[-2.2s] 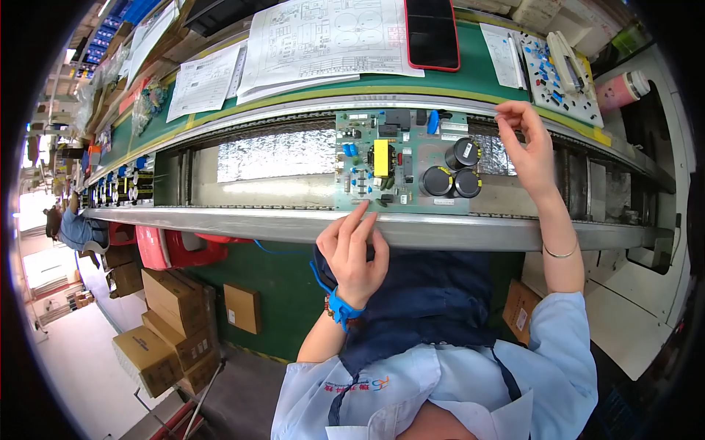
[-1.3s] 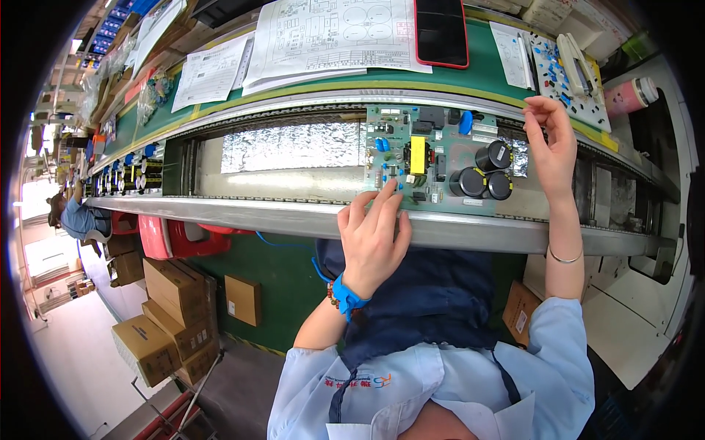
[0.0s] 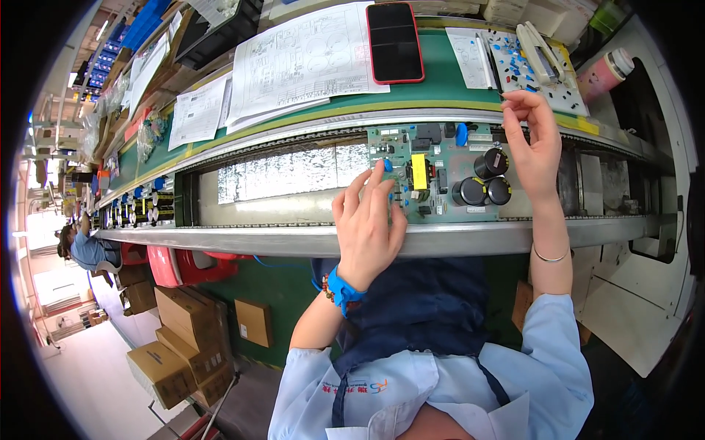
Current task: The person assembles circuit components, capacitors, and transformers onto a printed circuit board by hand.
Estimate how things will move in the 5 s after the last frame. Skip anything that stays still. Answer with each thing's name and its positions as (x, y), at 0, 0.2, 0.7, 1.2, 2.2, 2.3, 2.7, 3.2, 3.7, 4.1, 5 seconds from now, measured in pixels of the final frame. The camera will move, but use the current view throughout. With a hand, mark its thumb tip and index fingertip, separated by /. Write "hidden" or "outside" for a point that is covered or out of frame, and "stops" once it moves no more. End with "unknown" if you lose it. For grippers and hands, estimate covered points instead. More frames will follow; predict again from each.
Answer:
green circuit board with capacitors and yellow transformer: (433, 173) (438, 174) (455, 174) (455, 174) (481, 179) (483, 179) (499, 179) (520, 178) (535, 185) (547, 183) (608, 192)
left hand: (391, 206)/(391, 182) (394, 203)/(398, 178) (375, 142)/(377, 129) (408, 143)/(423, 131) (398, 134)/(409, 128) (397, 135)/(408, 128) (400, 136)/(409, 127) (409, 135)/(419, 129) (408, 127)/(416, 123) (421, 132)/(430, 128) (401, 118)/(411, 117)
right hand: (506, 114)/(505, 96) (520, 121)/(519, 103) (549, 132)/(549, 120) (545, 133)/(546, 125) (504, 151)/(530, 137) (505, 154)/(530, 137) (521, 152)/(544, 132) (518, 178)/(537, 131) (509, 124)/(518, 85) (520, 124)/(526, 86) (493, 177)/(512, 153)

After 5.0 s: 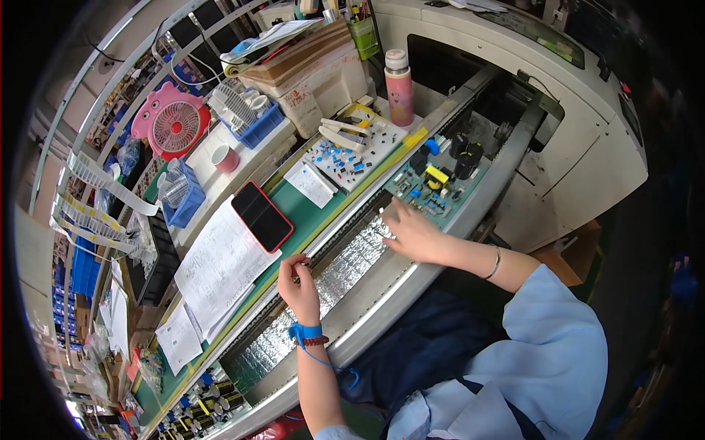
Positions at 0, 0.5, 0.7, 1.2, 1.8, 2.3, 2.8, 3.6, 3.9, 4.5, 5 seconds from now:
green circuit board with capacitors and yellow transformer: (443, 173) (477, 134) (480, 130) (479, 126) (502, 94) (511, 84) (492, 110) stops
green circuit board with capacitors and yellow transformer: (220, 396) (220, 396) (220, 396) (220, 396) (220, 396) (220, 396) (256, 364) (295, 326) (300, 322) (311, 309) (321, 300)
green circuit board with capacitors and yellow transformer: hidden hidden hidden (200, 408) (200, 408) (199, 409) (220, 396) (231, 382) stops
left hand: (298, 263)/(303, 257) (297, 262)/(304, 258) (298, 259)/(303, 255) (287, 314)/(288, 307) (219, 424)/(210, 425) (207, 412)/(200, 412) (240, 399)/(227, 394) (325, 370)/(316, 363) (326, 365)/(316, 356) (331, 349)/(317, 339) (333, 339)/(318, 330)
right hand: (384, 242)/(383, 214) (427, 182)/(432, 163) (434, 181)/(438, 164) (458, 162)/(458, 145) (480, 118)/(482, 106) (477, 105)/(477, 94) (351, 231)/(333, 220) (328, 272)/(318, 261) (359, 262)/(347, 257) (385, 253)/(377, 252) (386, 254)/(378, 253)

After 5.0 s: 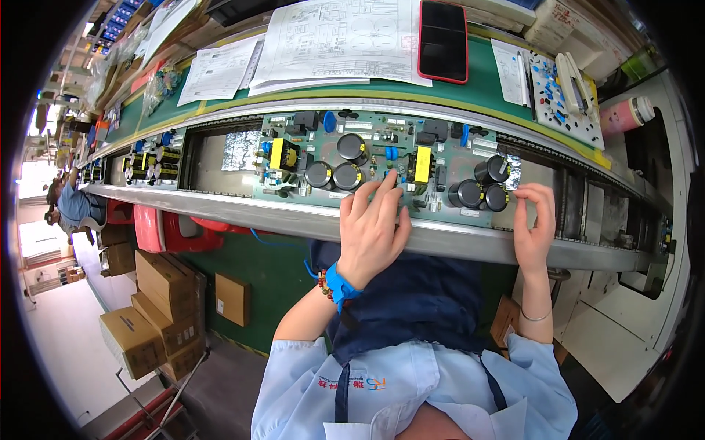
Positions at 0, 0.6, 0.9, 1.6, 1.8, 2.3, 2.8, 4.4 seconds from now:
green circuit board with capacitors and yellow transformer: (437, 169) (460, 173) (460, 173) (481, 179) (484, 180) (500, 181) (514, 181) (541, 189)
green circuit board with capacitors and yellow transformer: (308, 159) (326, 158) (333, 159) (287, 154) (293, 152) (307, 153) (307, 153) hidden
left hand: (399, 211)/(398, 190) (333, 192)/(334, 165) (348, 195)/(345, 168) (294, 191)/(287, 166) (284, 202)/(270, 183) (350, 215)/(358, 203) (351, 217)/(359, 205) unknown
right hand: (519, 202)/(517, 194) (529, 202)/(528, 198) (544, 179)/(542, 170) (500, 148)/(532, 155) (506, 152)/(537, 155) (522, 156)/(549, 155) (507, 141)/(506, 141) (543, 152)/(540, 148)

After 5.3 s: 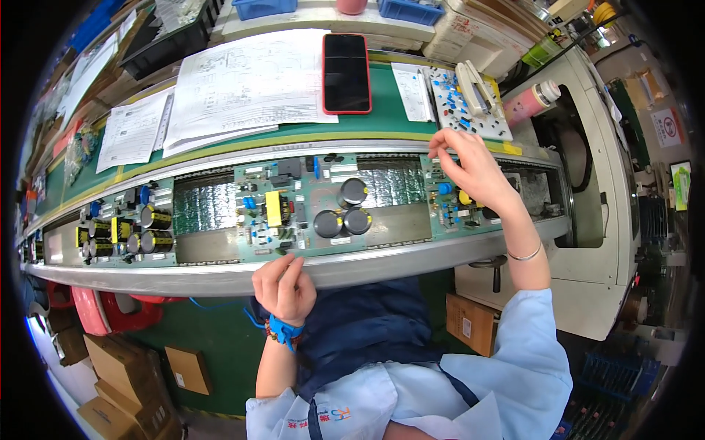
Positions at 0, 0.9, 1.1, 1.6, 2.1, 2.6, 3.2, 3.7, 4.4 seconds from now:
green circuit board with capacitors and yellow transformer: (478, 192) (520, 204) stops
green circuit board with capacitors and yellow transformer: (298, 206) (308, 209) (313, 211) (319, 211) (328, 210) (327, 210) (333, 213) (337, 215) (345, 214)
left hand: (289, 268)/(298, 258) (283, 267)/(293, 258) (280, 267)/(287, 257) (273, 271)/(280, 260) (276, 283)/(280, 273) (320, 286)/(329, 269) (308, 283)/(310, 266) (316, 276)/(315, 254) (311, 269)/(311, 245)
right hand: (441, 153)/(438, 149) (316, 133)/(315, 124) (305, 151)/(300, 137) (376, 153)/(377, 148) (403, 193)/(406, 178) (436, 195)/(442, 193) (452, 208)/(450, 201) (456, 215)/(454, 208) (464, 227)/(475, 205)

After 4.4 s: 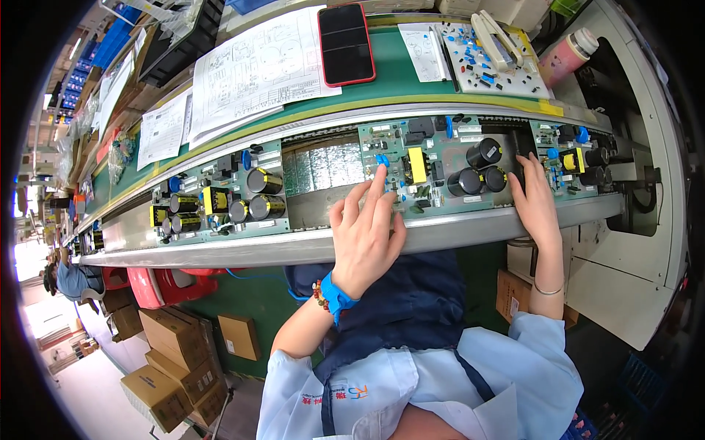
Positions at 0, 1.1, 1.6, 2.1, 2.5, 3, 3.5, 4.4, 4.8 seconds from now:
green circuit board with capacitors and yellow transformer: (579, 159) (600, 163) (610, 167) (628, 171) (644, 175) (663, 187) (663, 187) (663, 187) hidden
green circuit board with capacitors and yellow transformer: (432, 165) (448, 166) (457, 169) (457, 169) (457, 169) (457, 169) (478, 175) (480, 170) (483, 169)
green circuit board with capacitors and yellow transformer: (240, 194) (240, 194) (240, 194) (240, 194) (240, 194) (240, 194) (240, 194) (240, 194) (223, 195)
left hand: (392, 216)/(392, 195) (381, 188)/(383, 146) (372, 224)/(378, 190) (351, 252)/(361, 240) (344, 254)/(355, 246) (327, 259)/(339, 253) (315, 257)/(323, 251) (281, 250)/(286, 247) (272, 246)/(274, 242)
right hand: (513, 176)/(522, 157) (546, 172)/(553, 158) (557, 170)/(563, 158) (586, 169)/(591, 163) (609, 167)/(615, 165) (567, 123)/(577, 111) (500, 127)/(541, 107) (523, 111)/(555, 103) (545, 134)/(545, 101)

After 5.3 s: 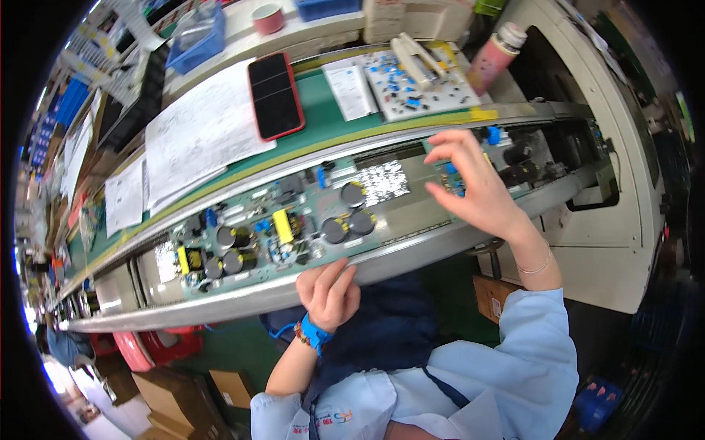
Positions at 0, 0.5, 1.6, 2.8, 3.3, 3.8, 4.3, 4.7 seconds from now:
green circuit board with capacitors and yellow transformer: (308, 219) (309, 218) (330, 212) (361, 201) (374, 198) (385, 193) (397, 190) (404, 187)
green circuit board with capacitors and yellow transformer: (211, 251) (211, 251) (208, 252) (185, 255) (179, 258) stops
left hand: (344, 279)/(351, 266) (328, 295)/(336, 285) (251, 272)/(238, 250) (220, 273)/(211, 254) (209, 276)/(200, 258) (267, 288)/(264, 274) (269, 281)/(264, 267) (269, 279)/(263, 266)
right hand: (435, 186)/(435, 162) (374, 216)/(375, 203) (362, 167)/(360, 156) (367, 167)/(403, 148) (384, 161)/(409, 142) (395, 157)/(417, 141) (406, 154)/(426, 140) (407, 154)/(432, 141)

